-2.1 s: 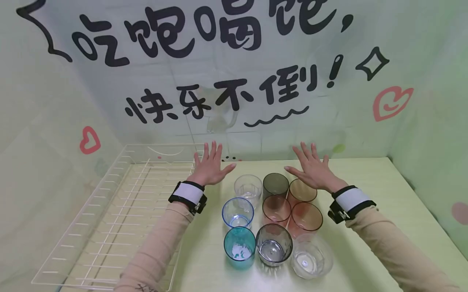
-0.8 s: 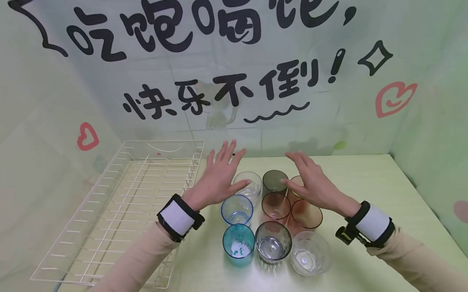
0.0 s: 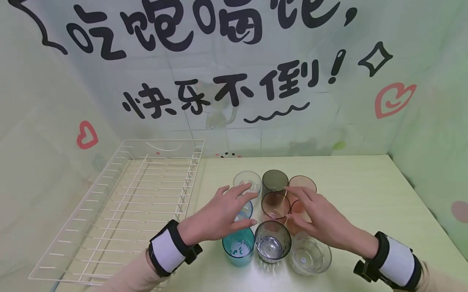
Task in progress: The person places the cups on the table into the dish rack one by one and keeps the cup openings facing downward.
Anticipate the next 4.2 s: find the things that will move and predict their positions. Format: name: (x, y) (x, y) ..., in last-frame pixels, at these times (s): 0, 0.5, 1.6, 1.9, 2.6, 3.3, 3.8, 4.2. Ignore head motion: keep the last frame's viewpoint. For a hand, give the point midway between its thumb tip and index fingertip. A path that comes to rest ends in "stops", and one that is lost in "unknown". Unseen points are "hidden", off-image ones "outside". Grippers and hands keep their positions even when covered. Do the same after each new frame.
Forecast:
large clear cup: (309, 255) (309, 255) (308, 254) (308, 254) (310, 257) (315, 260) (318, 253) (320, 229)
left hand: (252, 206) (253, 220) (249, 221) (249, 221) (247, 223) (246, 224) stops
right hand: (282, 200) (303, 217) (308, 242) (303, 237) (309, 245) (312, 245) (313, 237) (309, 214)

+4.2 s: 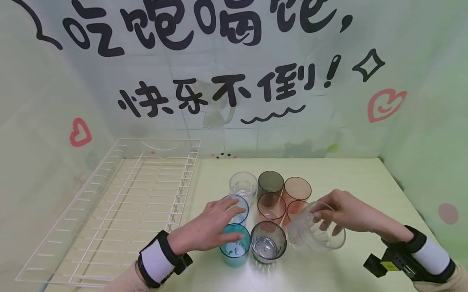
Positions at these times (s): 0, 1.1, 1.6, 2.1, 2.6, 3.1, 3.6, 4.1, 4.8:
large clear cup: (316, 228) (260, 198) (257, 198) (256, 201) (253, 202) (239, 200) (207, 181) (169, 170) (132, 175)
left hand: (240, 221) (252, 195) (254, 198) (253, 199) (251, 201) (237, 197) (207, 182) (168, 169) (133, 175)
right hand: (305, 213) (263, 186) (257, 190) (252, 192) (257, 192) (262, 189) (267, 188) (276, 188) (282, 187)

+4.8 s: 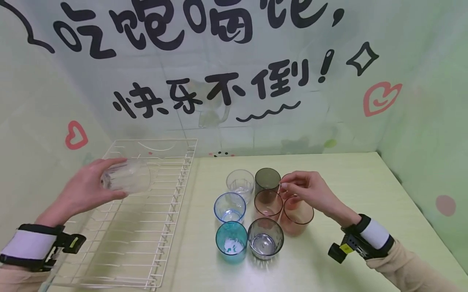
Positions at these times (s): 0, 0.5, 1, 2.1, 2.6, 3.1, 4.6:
large clear cup: (127, 177) (117, 192) (114, 204) (113, 211) (113, 211) (114, 212) hidden
left hand: (128, 176) (116, 191) (110, 200) (107, 206) (112, 203) (114, 201) (140, 187)
right hand: (277, 185) (279, 186) (279, 188) (280, 188) (283, 186) (287, 182) (299, 197)

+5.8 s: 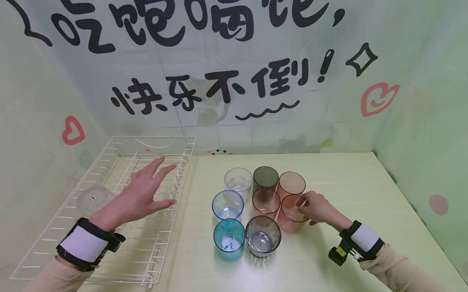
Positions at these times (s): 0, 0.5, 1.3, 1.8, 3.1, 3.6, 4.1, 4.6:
pink translucent cup: (293, 213) (293, 214) (294, 217) (296, 214) (288, 192) (268, 183) (257, 185) (253, 188)
left hand: (175, 183) (184, 184) (186, 190) unknown
right hand: (293, 206) (295, 207) (296, 209) (296, 207) (287, 186) (269, 178) (258, 178) (251, 181)

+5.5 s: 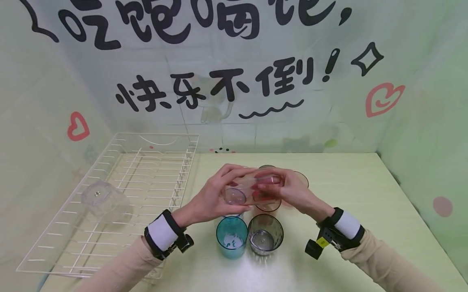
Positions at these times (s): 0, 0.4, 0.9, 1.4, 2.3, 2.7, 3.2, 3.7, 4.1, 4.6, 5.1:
pink translucent cup: (250, 187) (235, 183) (209, 181) (178, 176) (148, 189) (149, 202) (155, 205) (159, 206) stops
left hand: (248, 188) (234, 185) (208, 181) (177, 177) (148, 187) (149, 199) (153, 202) (159, 201) (160, 200) stops
right hand: (254, 182) (259, 183) (267, 184) (274, 186) (276, 185) stops

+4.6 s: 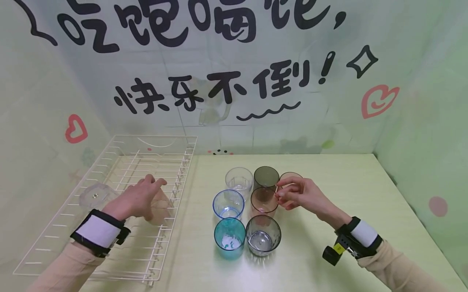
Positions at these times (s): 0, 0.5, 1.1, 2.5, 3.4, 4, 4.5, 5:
pink translucent cup: (290, 188) (290, 188) (290, 188) (290, 188) (290, 190) (292, 192) (293, 195) (296, 196)
left hand: (159, 200) (160, 200) (170, 192) (190, 191) (193, 193) (197, 195) stops
right hand: (275, 189) (275, 189) (277, 185) (294, 174) (293, 183) (295, 189) (297, 191) (299, 192)

